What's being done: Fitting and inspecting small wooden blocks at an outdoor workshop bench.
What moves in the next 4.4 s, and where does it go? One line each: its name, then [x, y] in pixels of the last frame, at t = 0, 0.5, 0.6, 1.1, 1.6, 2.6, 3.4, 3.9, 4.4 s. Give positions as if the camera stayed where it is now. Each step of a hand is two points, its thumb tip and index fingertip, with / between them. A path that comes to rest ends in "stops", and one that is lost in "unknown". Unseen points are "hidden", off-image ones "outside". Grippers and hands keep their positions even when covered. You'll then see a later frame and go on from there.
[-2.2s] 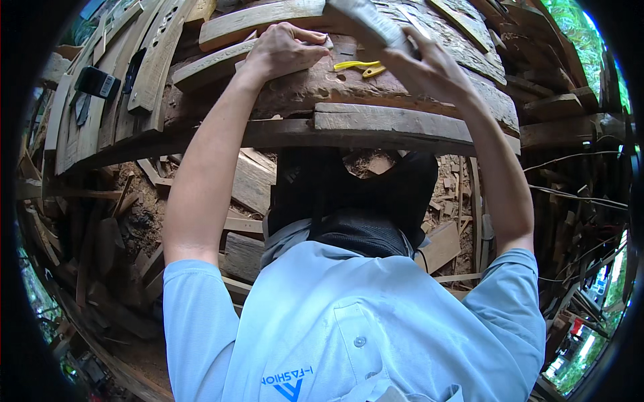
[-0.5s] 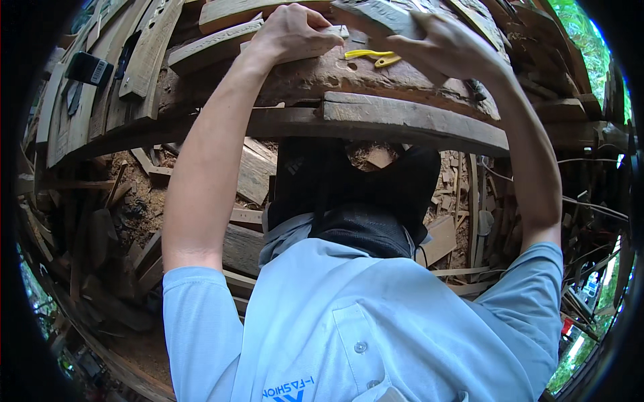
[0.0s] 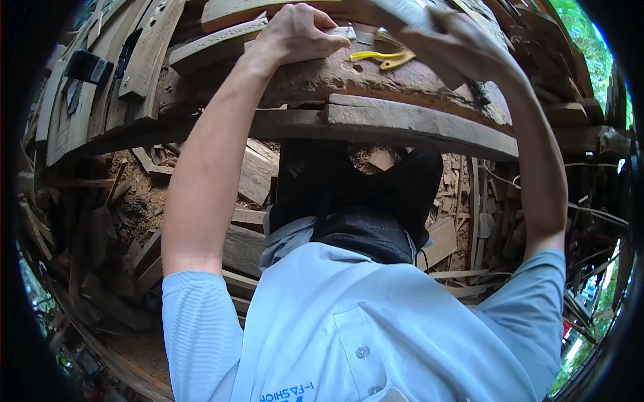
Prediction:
long wooden block with handwriting: [415, 22] [432, 21] [423, 26] [389, 26] [380, 36] [414, 27] [405, 29] [414, 10] [396, 17]
pale wooden block with a nail: [307, 48] [310, 44] [308, 44] [309, 43] [304, 48] [316, 32] [318, 34] stops
left hand: [346, 43]/[330, 30] [348, 39]/[334, 27] [343, 41]/[328, 29] [340, 39]/[325, 27] [342, 37]/[328, 37] [345, 39]/[341, 17] [351, 41]/[333, 24] stops
right hand: [404, 29]/[416, 22] outside/[429, 6] [389, 14]/[407, 22] [391, 45]/[418, 48] [385, 40]/[416, 39] [411, 57]/[419, 36] [413, 52]/[422, 18] [407, 21]/[411, 5] [395, 40]/[407, 21]

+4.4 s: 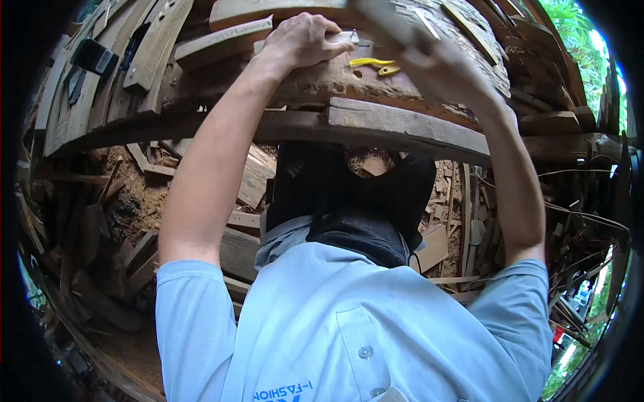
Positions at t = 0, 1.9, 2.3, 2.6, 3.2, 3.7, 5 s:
long wooden block with handwriting: [394, 30] [385, 40] [386, 37] [386, 37] [413, 32] [386, 47] [431, 50]
pale wooden block with a nail: [324, 42] [323, 41] [329, 40] [326, 40] [338, 42] stops
right hand: [393, 51]/[405, 34] [381, 46]/[398, 37] [393, 39]/[401, 30] [397, 49]/[411, 46] [402, 47]/[411, 44] [395, 47]/[405, 44] [401, 48]/[409, 43]

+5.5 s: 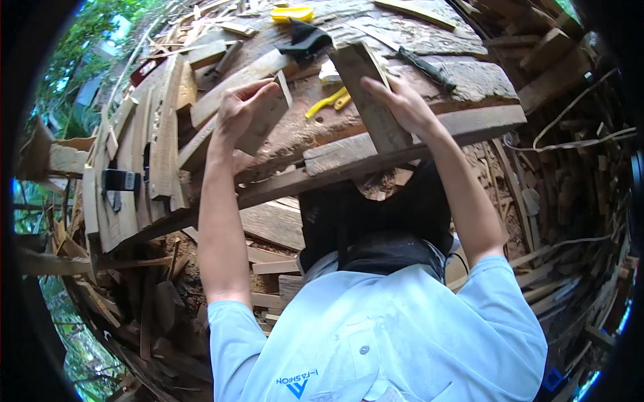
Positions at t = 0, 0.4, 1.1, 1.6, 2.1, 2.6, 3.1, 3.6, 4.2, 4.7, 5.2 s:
long wooden block with handwriting: [369, 95] [358, 98] [316, 66] [330, 76] [318, 72] [368, 79] [325, 92] [313, 115] stops
pale wooden block with a nail: [264, 116] [267, 121] [277, 108] [280, 109] [280, 108] [263, 122] [265, 139] [303, 95] [334, 129] [275, 83] [243, 97]
short wooden block with notched end: [199, 146] [199, 146] [199, 146] [199, 146] [199, 146] [199, 146] [199, 146] [199, 146] [214, 139] [242, 140] [239, 141]
left hand: [277, 88]/[276, 84] [262, 93]/[271, 92] [298, 108]/[283, 97] [304, 110]/[284, 96] [305, 111]/[287, 98] [252, 97]/[262, 94] [256, 98]/[256, 102] [237, 107]/[220, 110] [231, 136]/[207, 130] [245, 123]/[233, 102] [241, 122]/[233, 102]
right hand: [363, 83]/[364, 83] [358, 113]/[355, 88] [336, 100]/[347, 74] [323, 94]/[332, 72] [321, 93]/[335, 77] [367, 95]/[381, 75] [335, 105]/[330, 69] [306, 126]/[304, 91] [329, 125]/[324, 109] [274, 91]/[265, 63] [245, 108]/[234, 83]

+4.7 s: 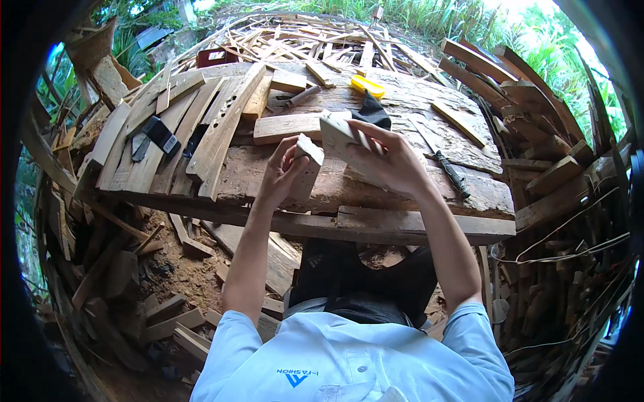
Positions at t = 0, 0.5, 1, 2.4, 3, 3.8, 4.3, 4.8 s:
pale wooden block with a nail: [354, 144] [328, 142] [327, 141] [326, 144] [325, 147] [322, 155] stops
left hand: [309, 161]/[306, 139] [308, 158]/[307, 138] [308, 156]/[311, 137] [309, 147]/[316, 133] [304, 151]/[311, 133] [310, 155]/[312, 141] stops
right hand: [353, 150]/[352, 124] [328, 151]/[324, 127] [327, 150]/[322, 124] [326, 155]/[319, 129] [328, 159]/[319, 132] [327, 166]/[316, 134] [338, 171]/[330, 139] [338, 170]/[329, 139]

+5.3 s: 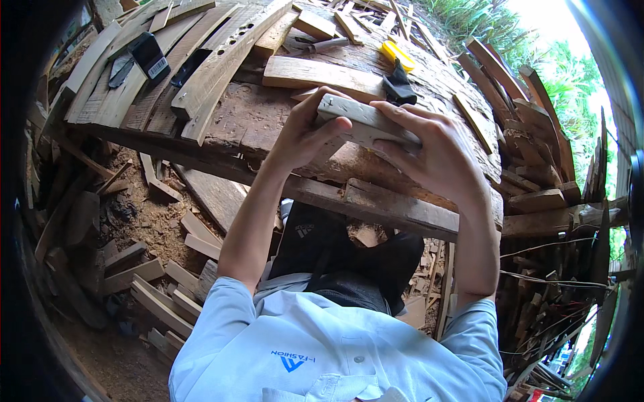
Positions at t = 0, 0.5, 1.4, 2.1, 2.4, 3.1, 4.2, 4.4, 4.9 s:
long wooden block with handwriting: hidden hidden hidden [419, 38] [397, 63] [399, 68] [425, 78] [439, 78] [438, 81]
pale wooden block with a nail: [366, 124] [366, 124] [385, 137] [385, 132] [385, 127] [388, 123] [387, 109] [388, 107] [383, 100]
short wooden block with notched end: [329, 149] [328, 148] [329, 148] [328, 146] [328, 145] [331, 142] [332, 133] [335, 139] [338, 135]
left hand: [348, 121]/[348, 104] [346, 123]/[342, 104] [351, 123]/[344, 106] [351, 126]/[345, 108] [355, 129]/[349, 105] [356, 122]/[353, 100] [358, 118]/[350, 90] [352, 117]/[347, 88] [351, 112]/[342, 86]
right hand: [380, 145]/[377, 105] [378, 146]/[375, 106] [419, 173]/[423, 153] [457, 86]/[463, 59] [436, 95]/[444, 57] [434, 100]/[443, 60] [456, 112]/[460, 81] [467, 105]/[472, 82] [474, 117]/[486, 82]

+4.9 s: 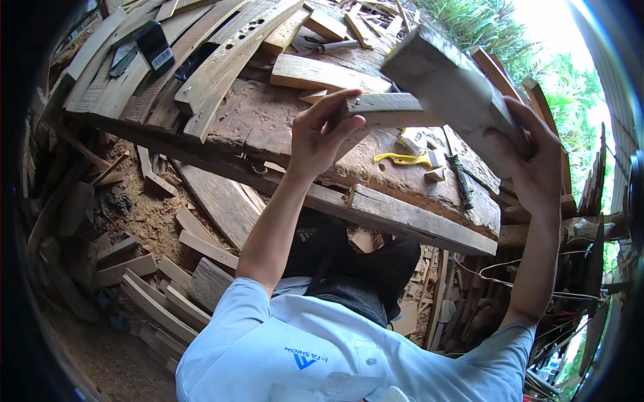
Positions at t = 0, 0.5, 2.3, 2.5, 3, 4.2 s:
long wooden block with handwriting: [455, 95] [422, 99] [483, 104] [498, 105] [488, 117] [427, 107]
pale wooden block with a nail: [397, 110] [386, 124] [408, 123] [405, 126] [404, 119] [387, 110]
short wooden block with notched end: [349, 142] [349, 146] [350, 145] [344, 148] [347, 145] [345, 128]
left hand: [364, 119]/[357, 91] [364, 120]/[357, 95] [359, 121]/[358, 94] [355, 126]/[358, 98] [363, 128]/[360, 95] [367, 126]/[357, 105]
right hand: [488, 134]/[502, 101] [453, 142]/[470, 92] [499, 126]/[501, 111] [513, 137]/[502, 120] [485, 175]/[493, 123] [432, 163]/[460, 131]

